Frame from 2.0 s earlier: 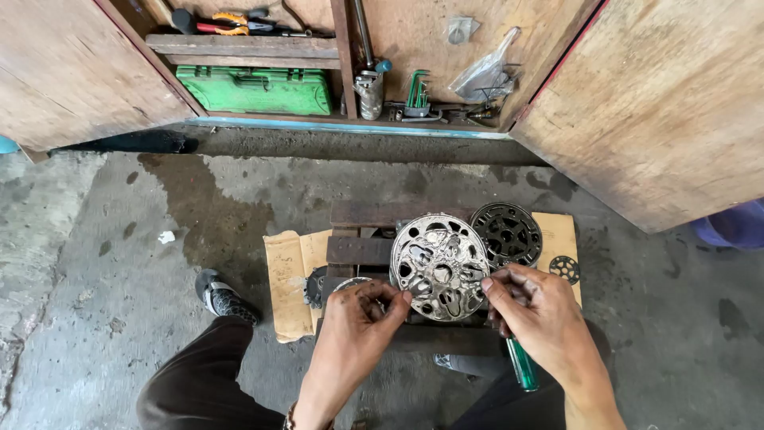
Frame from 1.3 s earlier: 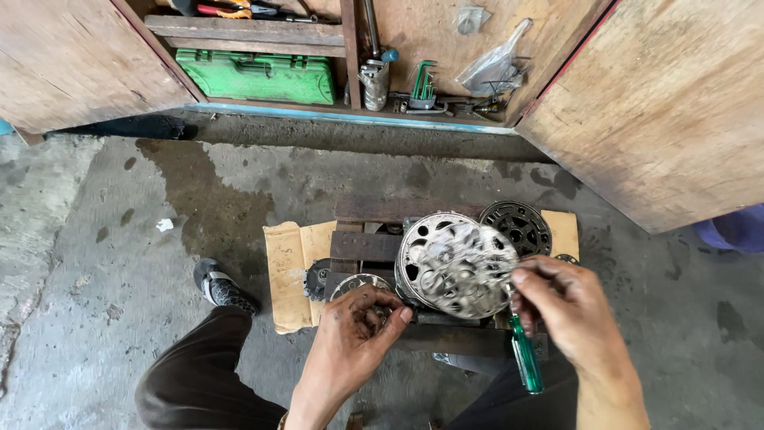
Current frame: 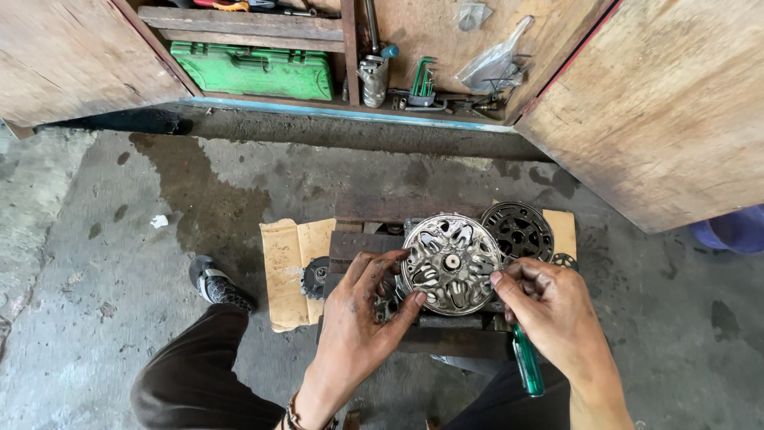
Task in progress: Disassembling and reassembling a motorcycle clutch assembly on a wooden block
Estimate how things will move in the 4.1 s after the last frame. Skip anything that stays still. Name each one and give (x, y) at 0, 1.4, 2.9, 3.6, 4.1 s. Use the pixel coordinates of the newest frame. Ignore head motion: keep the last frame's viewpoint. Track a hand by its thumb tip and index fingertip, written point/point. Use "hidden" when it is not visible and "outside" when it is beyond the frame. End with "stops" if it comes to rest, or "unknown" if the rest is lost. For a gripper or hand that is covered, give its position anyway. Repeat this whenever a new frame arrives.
left hand: (420, 297)/(404, 254) (421, 294)/(403, 252) (425, 310)/(400, 250) (435, 312)/(402, 234) (435, 311)/(408, 231)
right hand: (494, 283)/(492, 289) (490, 298)/(500, 319) (486, 305)/(498, 319) (487, 304)/(498, 316) (483, 316)/(490, 262)

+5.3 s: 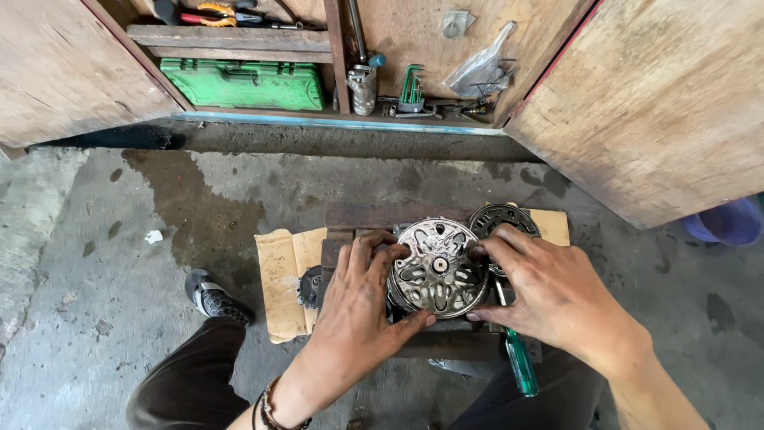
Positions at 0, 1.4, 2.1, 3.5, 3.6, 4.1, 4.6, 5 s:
left hand: (428, 318)/(403, 254) (431, 312)/(404, 247) (424, 265)/(410, 251) (405, 275)/(404, 248) (405, 276)/(405, 249) (400, 279)/(404, 245) (398, 281)/(402, 247) (396, 284)/(397, 242)
right hand: (488, 319)/(488, 247) (455, 324)/(456, 217) (481, 291)/(461, 259) (488, 269)/(487, 265) (489, 269)/(486, 265) (491, 269)/(489, 271) (487, 264)/(488, 266) (488, 268)/(488, 255)

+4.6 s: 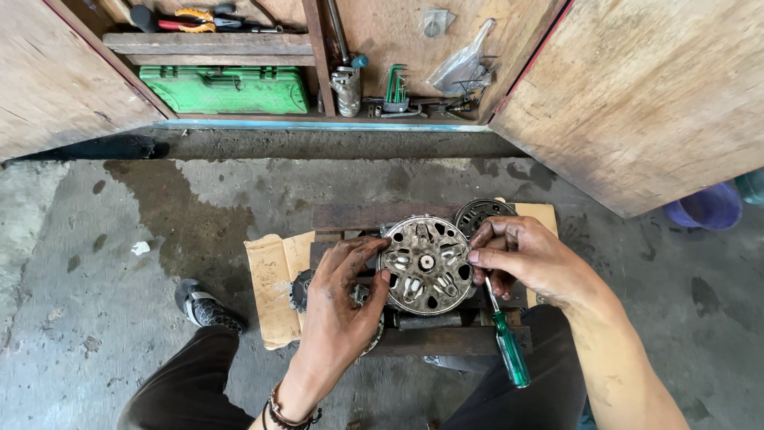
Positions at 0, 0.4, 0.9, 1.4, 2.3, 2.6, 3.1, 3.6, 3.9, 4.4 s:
thick grimy perforated metal disc: (361, 303) (361, 303) (361, 303) (361, 303) (361, 303) (361, 303) (361, 303) (361, 303) (361, 303) (336, 338)
left hand: (385, 277)/(387, 244) (383, 281)/(383, 239) (398, 303)/(381, 242) (403, 306)/(386, 244) (407, 303)/(384, 239) (410, 305)/(385, 242) (408, 308)/(384, 243) (361, 292)/(356, 281) (333, 308)/(326, 295) (349, 347)/(317, 309)
right hand: (473, 258)/(474, 259) (474, 262)/(473, 248) (478, 268)/(475, 250) (469, 288)/(467, 251) (461, 299)/(464, 242) (462, 299)/(463, 242) (461, 301)/(464, 243) (547, 271)/(546, 302) (560, 309)/(558, 299) (527, 369)/(528, 341)

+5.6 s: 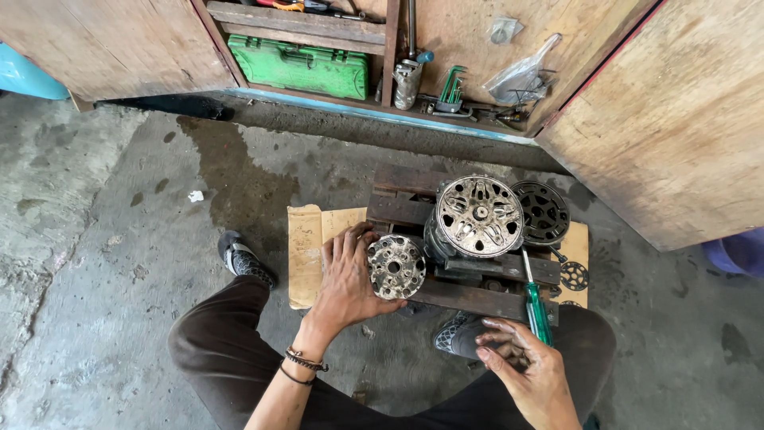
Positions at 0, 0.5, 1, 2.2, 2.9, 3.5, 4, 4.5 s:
thick grimy perforated metal disc: (394, 266) (389, 271) (418, 296) (490, 274) (477, 268) (465, 285) (455, 303) (452, 312)
left hand: (404, 302)/(376, 233) (404, 305)/(367, 236) (432, 340)/(387, 250) (436, 275)/(438, 260) (421, 272)/(425, 260) (402, 289)/(404, 289) (382, 305)/(386, 306) (385, 315)/(388, 319)
right hand: (481, 356)/(485, 325) (467, 348)/(468, 320) (456, 319)/(452, 317) (518, 292)/(515, 276) (501, 306)/(503, 266) (484, 331)/(490, 284) (472, 347)/(475, 301) (471, 356)/(473, 310)

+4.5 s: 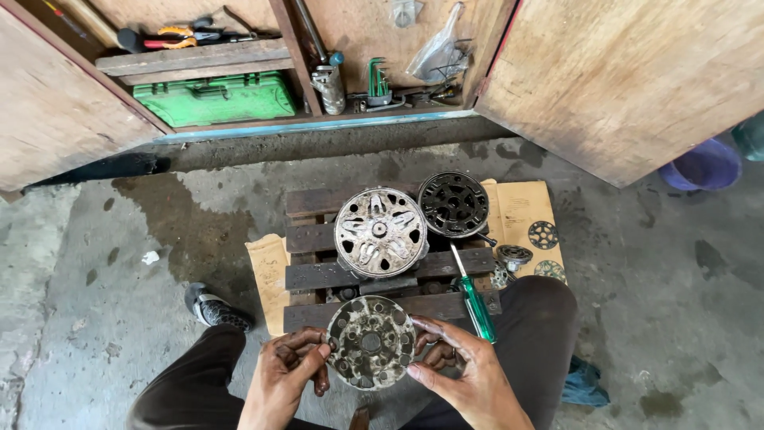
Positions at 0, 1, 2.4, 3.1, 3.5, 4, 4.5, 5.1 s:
thick grimy perforated metal disc: (370, 342) (357, 385) (340, 365) stops
black round perforated gasket: (454, 203) (454, 203) (454, 203) (448, 199) (509, 161) (528, 158) (468, 187) (443, 190)
left hand: (326, 349)/(332, 351) (313, 396)/(321, 393) (293, 375)/(303, 373) (294, 377)/(303, 372) (295, 376)/(304, 370) (294, 377)/(305, 371) (292, 379)/(305, 375) (294, 382)/(303, 382)
right hand: (413, 375)/(410, 324) (400, 412)/(392, 361) (464, 250)/(478, 194) (454, 250)/(475, 205) (495, 214)/(522, 177) (515, 211)/(545, 177) (463, 231)/(492, 200) (445, 212)/(440, 196)

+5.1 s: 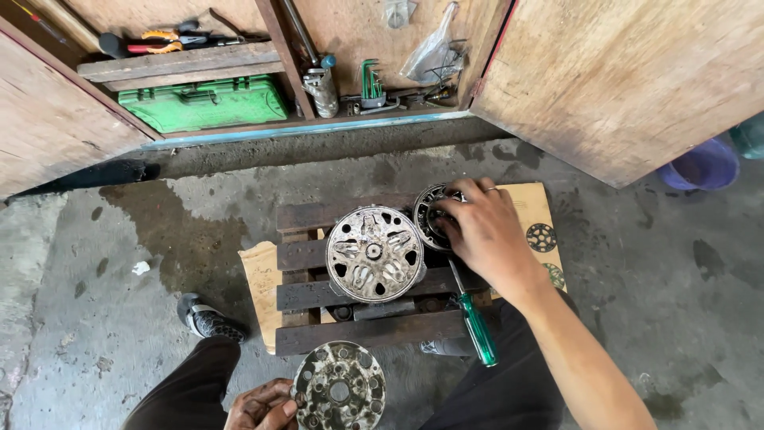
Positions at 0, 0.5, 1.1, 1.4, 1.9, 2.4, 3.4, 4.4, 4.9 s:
thick grimy perforated metal disc: (339, 389) (337, 388) (340, 396) (341, 397) (337, 403) (335, 406) (334, 407) (333, 405) (325, 409)
black round perforated gasket: (445, 211) (480, 203) (397, 236) (397, 236) (397, 236) (397, 236) (397, 236) (397, 236) hidden
left hand: (289, 404)/(299, 403) (287, 403)/(295, 403) (290, 411)/(301, 407) (291, 413)/(301, 408) (290, 419)/(296, 414) (288, 422)/(295, 418) (288, 422)/(294, 419) (288, 420)/(293, 419) (280, 426)/(286, 423)
right hand: (445, 225)/(439, 208) (432, 228)/(427, 208) (429, 219)/(430, 206) (431, 220)/(430, 201) (387, 228)/(398, 216) (348, 263)/(349, 253) (349, 263)/(339, 243) (357, 265)/(359, 266) (342, 260)/(362, 262)

